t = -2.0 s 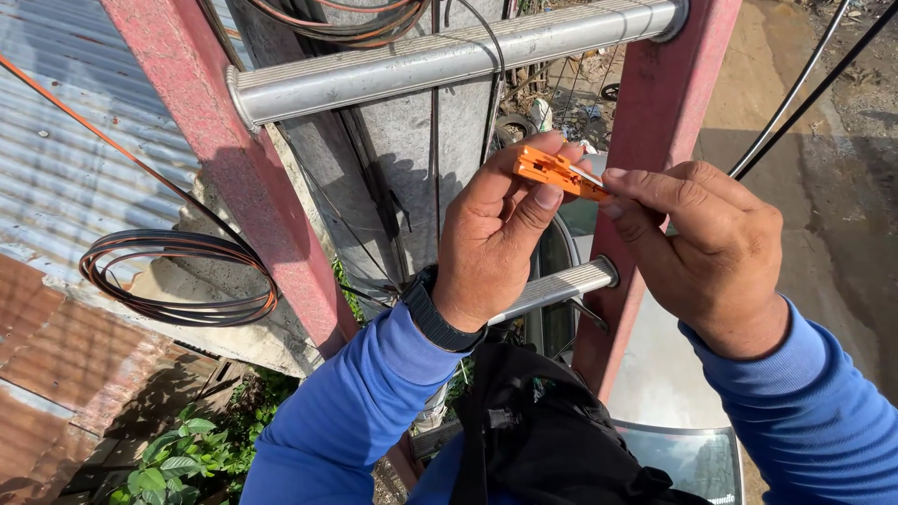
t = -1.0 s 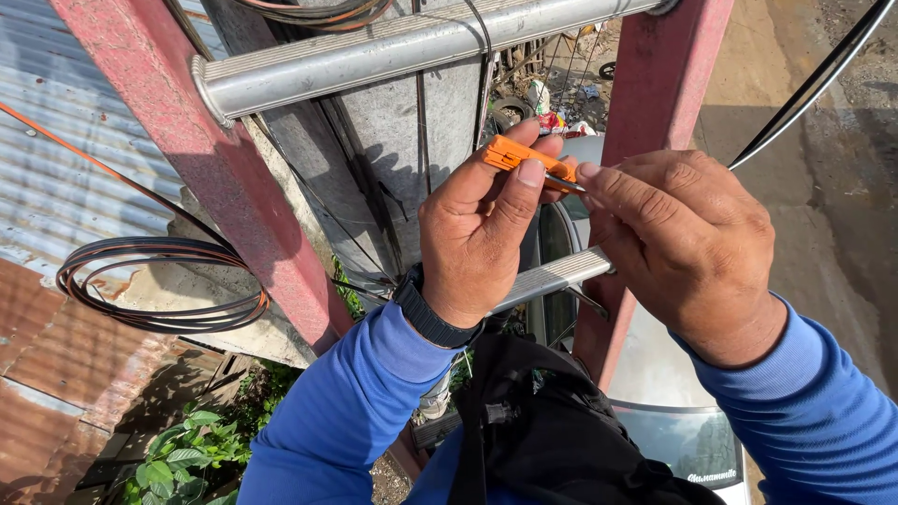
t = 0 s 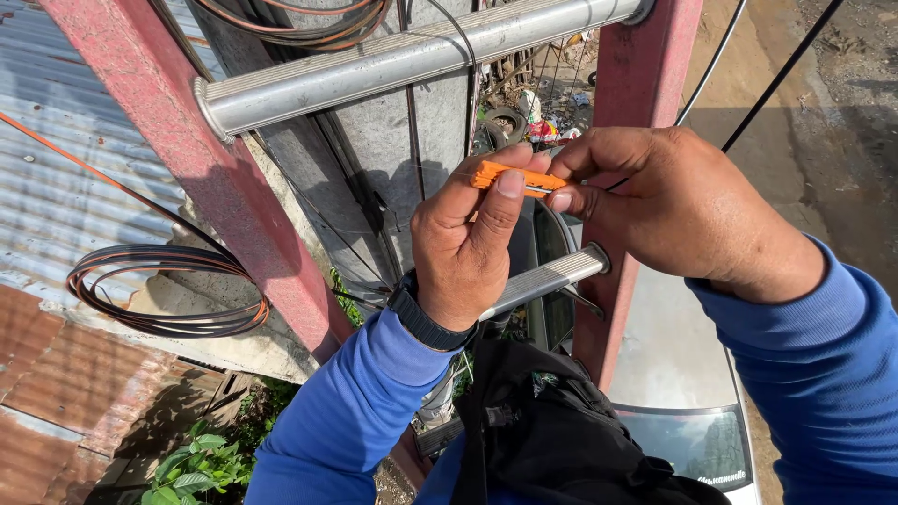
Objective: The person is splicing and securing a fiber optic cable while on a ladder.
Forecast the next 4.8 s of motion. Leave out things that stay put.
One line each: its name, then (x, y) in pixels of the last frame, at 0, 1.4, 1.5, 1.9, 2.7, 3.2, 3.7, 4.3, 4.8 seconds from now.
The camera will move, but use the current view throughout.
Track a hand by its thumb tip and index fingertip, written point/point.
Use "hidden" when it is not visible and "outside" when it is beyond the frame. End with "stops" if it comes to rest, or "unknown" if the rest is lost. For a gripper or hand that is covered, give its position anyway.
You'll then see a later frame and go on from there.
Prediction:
orange fiber holder: (519, 180) (600, 211) (601, 212) (599, 185) stops
thin fiber optic cable: (709, 70) (616, 172) (609, 178) (613, 136) stops
left hand: (514, 178)/(528, 159) (482, 412)/(488, 389) (485, 410)/(491, 387) (487, 409)/(493, 386) (544, 357)/(534, 349) (550, 327)/(547, 324) (553, 358)/(547, 353) (584, 336)/(583, 334) (587, 342)/(583, 339)
right hand: (560, 201)/(557, 180) (630, 154)/(605, 141) (637, 166)/(597, 149) (639, 179)/(621, 160) (583, 465)/(554, 418) (583, 504)/(555, 468) (587, 504)/(550, 476) (514, 364)/(498, 343) (495, 361)/(485, 351)

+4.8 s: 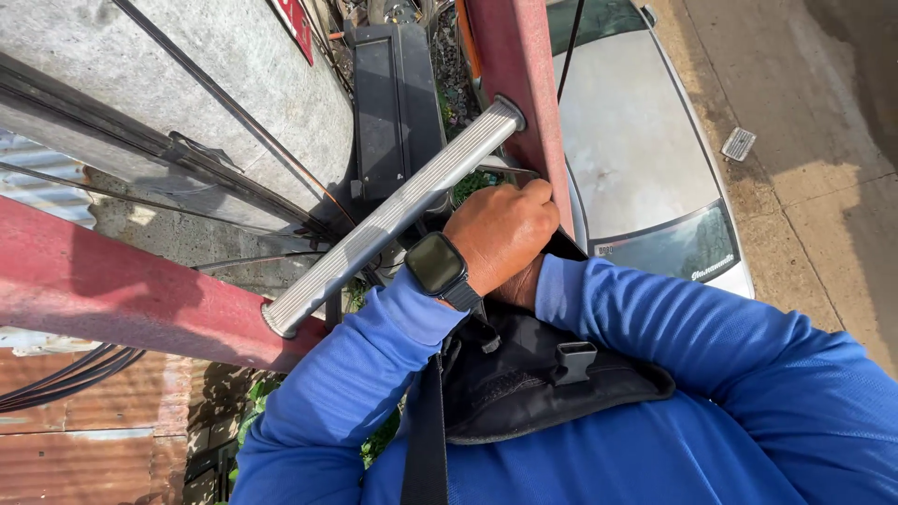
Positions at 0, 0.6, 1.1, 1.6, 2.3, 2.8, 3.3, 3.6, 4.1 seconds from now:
black fiber cleaver: hidden hidden (552, 286) (539, 249) (459, 240) (473, 261) (497, 258) (478, 250) (455, 258)
left hand: (543, 227)/(539, 225) (529, 238)/(546, 211) (506, 229)/(518, 208) (479, 241)/(504, 185) (465, 251)/(450, 188) (480, 308)/(434, 202) (501, 302)/(478, 270) (492, 284)/(462, 292) (472, 266)/(469, 235)
right hand: (469, 270)/(457, 263) (505, 286)/(505, 257) (551, 328)/(549, 248) (532, 298)/(533, 248) (536, 167)/(520, 135) (509, 309)/(478, 219) (508, 317)/(524, 213) (520, 251)/(507, 182) (513, 272)/(515, 178)

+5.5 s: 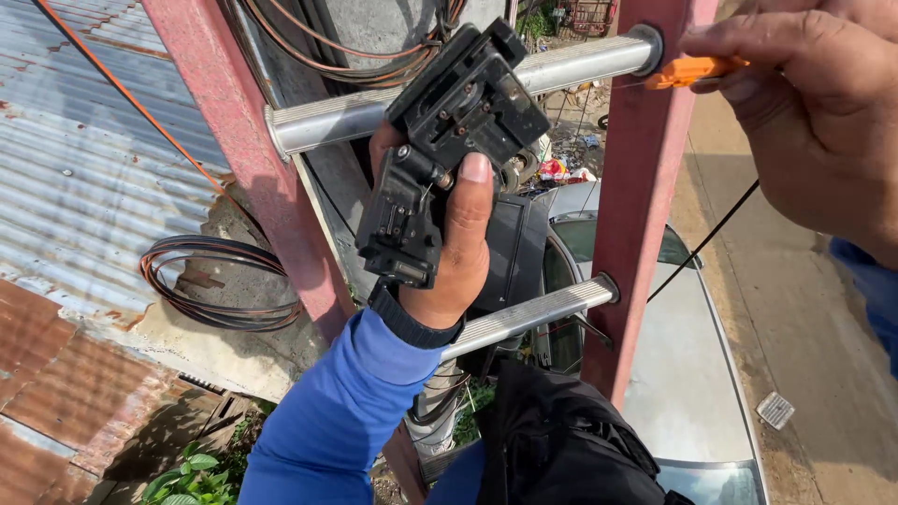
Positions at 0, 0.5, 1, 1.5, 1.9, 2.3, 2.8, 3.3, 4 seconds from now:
orange fiber holder: (697, 70) (555, 51) (528, 103) (534, 162) (530, 176) (533, 190) (534, 195) stops
black fiber cleaver: (456, 140) (479, 30) (475, 94) (479, 119) (484, 128) (492, 135) stops
thin fiber optic cable: hidden outside outside (609, 229) (632, 217) (625, 230) (625, 232) (623, 227) (638, 231)
left hand: (480, 168)/(435, 119) (510, 63)/(468, 15) (525, 103)/(467, 41) (522, 126)/(463, 43) (526, 136)/(448, 21) (545, 152)/(450, 20) (556, 153)/(463, 33) (559, 154)/(463, 29) (553, 152)/(473, 27)
right hand: (728, 66)/(711, 46) (588, 83)/(573, 46) (555, 130)/(577, 41) (600, 116)/(606, 10) (646, 70)/(591, 23) (665, 109)/(576, 77) (672, 109)/(585, 90) (658, 108)/(584, 106) (671, 96)/(592, 103)

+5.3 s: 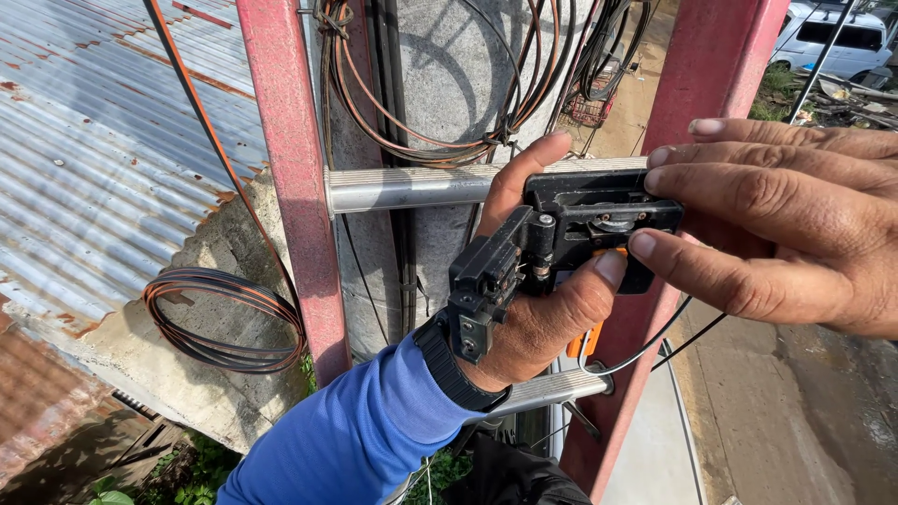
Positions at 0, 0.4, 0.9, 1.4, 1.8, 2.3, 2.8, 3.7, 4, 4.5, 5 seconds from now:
orange fiber holder: (589, 331) (589, 330) (588, 333) (588, 336) (590, 345) (591, 345) (612, 266) (718, 198) (692, 210) (753, 270) (757, 314)
black fiber cleaver: (568, 244) (568, 243) (569, 244) (568, 249) (574, 255) (577, 254) (570, 215) (628, 200) (589, 197) (646, 249) (649, 265)
thin fiber optic cable: (651, 342) (651, 341) (650, 343) (651, 345) (658, 343) (658, 341) (648, 324) (695, 271) (673, 274) (718, 98) (713, 120)
left hand: (614, 266)/(553, 156) (614, 267)/(555, 156) (613, 272)/(557, 160) (613, 277)/(557, 164) (611, 283)/(563, 165) (616, 287)/(564, 160) (606, 241)/(514, 140) (562, 317)/(550, 102) (619, 239)/(507, 92) (662, 326)/(567, 124) (661, 354)/(626, 216)
right hand: (697, 264)/(636, 255) (703, 272)/(632, 258) (699, 263)/(664, 252) (698, 267)/(681, 255) (712, 270)/(708, 254) (720, 277)/(711, 255) (633, 257)/(636, 190) (723, 210)/(686, 162) (699, 225)/(665, 188) (695, 309)/(665, 200) (702, 331)/(745, 223)

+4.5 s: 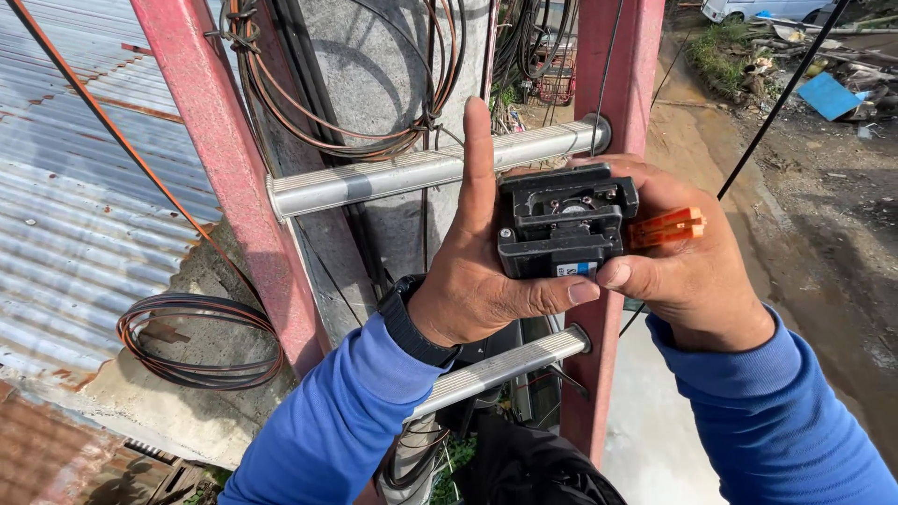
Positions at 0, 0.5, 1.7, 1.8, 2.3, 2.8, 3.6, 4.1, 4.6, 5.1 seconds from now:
orange fiber holder: (664, 229) (675, 270) hidden hidden (620, 274) hidden hidden hidden hidden hidden
black fiber cleaver: (564, 224) (572, 239) (481, 417) (475, 419) (482, 425) (530, 424) (588, 462) (576, 454) hidden hidden
thin fiber optic cable: (608, 70) (609, 92) (630, 196) (627, 196) (629, 206) hidden hidden hidden hidden hidden
left hand: (586, 296)/(473, 116) (593, 322)/(546, 196) (497, 460)/(464, 367) (492, 451)/(463, 370) (497, 449)/(476, 383) (537, 473)/(517, 359) (567, 412)/(569, 408) (571, 378)/(585, 367) (518, 470)/(528, 452) (526, 407)/(557, 391)
right hand: (611, 275)/(582, 174) (625, 295)/(656, 185) (598, 277)/(569, 265) (605, 274)/(571, 260) (647, 275)/(632, 240) (572, 485)/(570, 370) outside/(586, 441) (567, 489)/(569, 428) outside/(570, 453) (554, 501)/(547, 451)

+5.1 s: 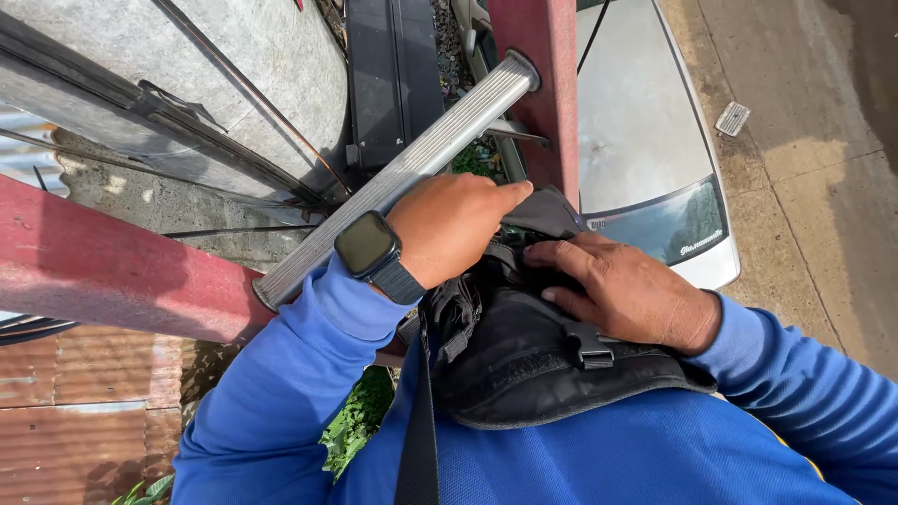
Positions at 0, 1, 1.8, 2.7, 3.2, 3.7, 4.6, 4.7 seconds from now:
left hand: (493, 214)/(528, 179) (546, 188)/(570, 139) (543, 186)/(560, 127) (546, 195)/(563, 128) (547, 196)/(570, 140) (549, 193)/(571, 138) (545, 188)/(571, 143) (546, 183)/(574, 151)
right hand: (549, 298)/(533, 249) (583, 224)/(580, 196) (593, 227)/(558, 209) (574, 223)/(575, 208) (581, 230)/(561, 208) (581, 232)/(558, 204) (581, 220)/(583, 201) (583, 238)/(577, 206)

